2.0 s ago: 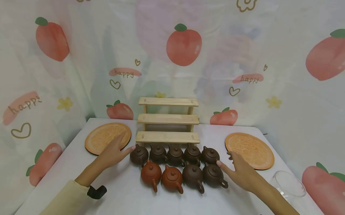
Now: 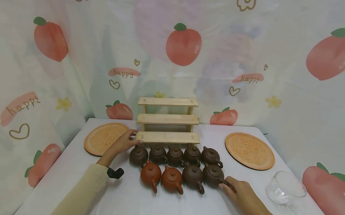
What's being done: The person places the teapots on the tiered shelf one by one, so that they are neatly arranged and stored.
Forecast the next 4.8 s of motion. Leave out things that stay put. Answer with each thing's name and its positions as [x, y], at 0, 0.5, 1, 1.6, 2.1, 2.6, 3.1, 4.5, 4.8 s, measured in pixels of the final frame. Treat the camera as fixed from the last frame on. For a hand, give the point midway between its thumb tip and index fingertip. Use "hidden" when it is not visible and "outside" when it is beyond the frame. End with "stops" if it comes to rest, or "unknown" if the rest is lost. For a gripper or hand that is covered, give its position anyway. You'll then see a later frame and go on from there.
dark brown clay teapot: [213, 175] [213, 165] [208, 143] [202, 116] [195, 101] [191, 97] stops
right hand: [228, 187] [228, 176] [224, 154] [215, 126] [206, 108] [202, 104] [201, 103] [220, 152] [221, 164]

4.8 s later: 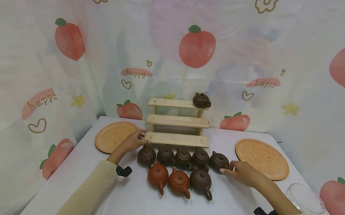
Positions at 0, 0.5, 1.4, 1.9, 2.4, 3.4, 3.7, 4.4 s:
dark brown clay teapot: [219, 162] [219, 162] [220, 162] [222, 157] [218, 149] [197, 123] [190, 111] [185, 99]
right hand: [231, 171] [231, 172] [233, 172] [235, 168] [232, 160] [209, 132] [202, 122] [195, 106]

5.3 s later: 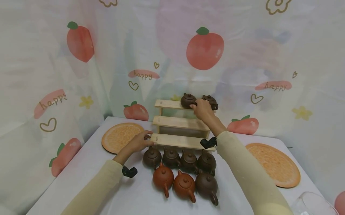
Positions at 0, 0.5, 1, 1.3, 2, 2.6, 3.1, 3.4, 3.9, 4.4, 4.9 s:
dark brown clay teapot: [207, 162] [207, 162] [207, 162] [207, 162] [207, 162] [208, 162] [208, 162] [209, 161] [207, 155] [200, 145] [189, 133]
right hand: [199, 103] [199, 110] [208, 131] [221, 159] [222, 173] [220, 172] [222, 172] [224, 171] [221, 165] [213, 156] [202, 143]

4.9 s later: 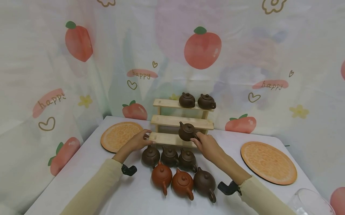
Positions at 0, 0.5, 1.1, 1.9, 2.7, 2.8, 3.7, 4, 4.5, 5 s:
dark brown clay teapot: [188, 131] [177, 117] [173, 102] [168, 98] stops
right hand: [200, 141] [190, 127] [183, 110] [177, 103] [180, 108] [181, 110] [211, 164] [216, 187] [219, 196] [219, 197]

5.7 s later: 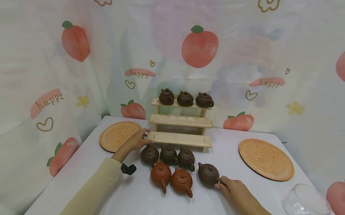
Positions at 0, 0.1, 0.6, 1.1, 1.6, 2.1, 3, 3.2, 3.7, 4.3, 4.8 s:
round dark brown clay teapot: [208, 174] [209, 172] [211, 149] [209, 125] [207, 116] stops
right hand: [223, 186] [225, 185] [226, 161] [224, 137] [220, 126] [218, 126] [218, 129] [218, 135] [204, 159] [200, 167] [198, 167]

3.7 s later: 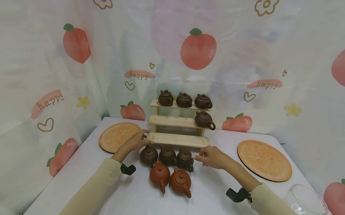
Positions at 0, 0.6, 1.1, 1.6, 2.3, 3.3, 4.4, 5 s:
dark brown clay teapot: [185, 159] [185, 159] [185, 158] [187, 159] [189, 146] [186, 119] stops
right hand: [202, 159] [198, 168] [197, 167] [200, 168] [202, 157] [197, 129] [196, 128] [199, 154]

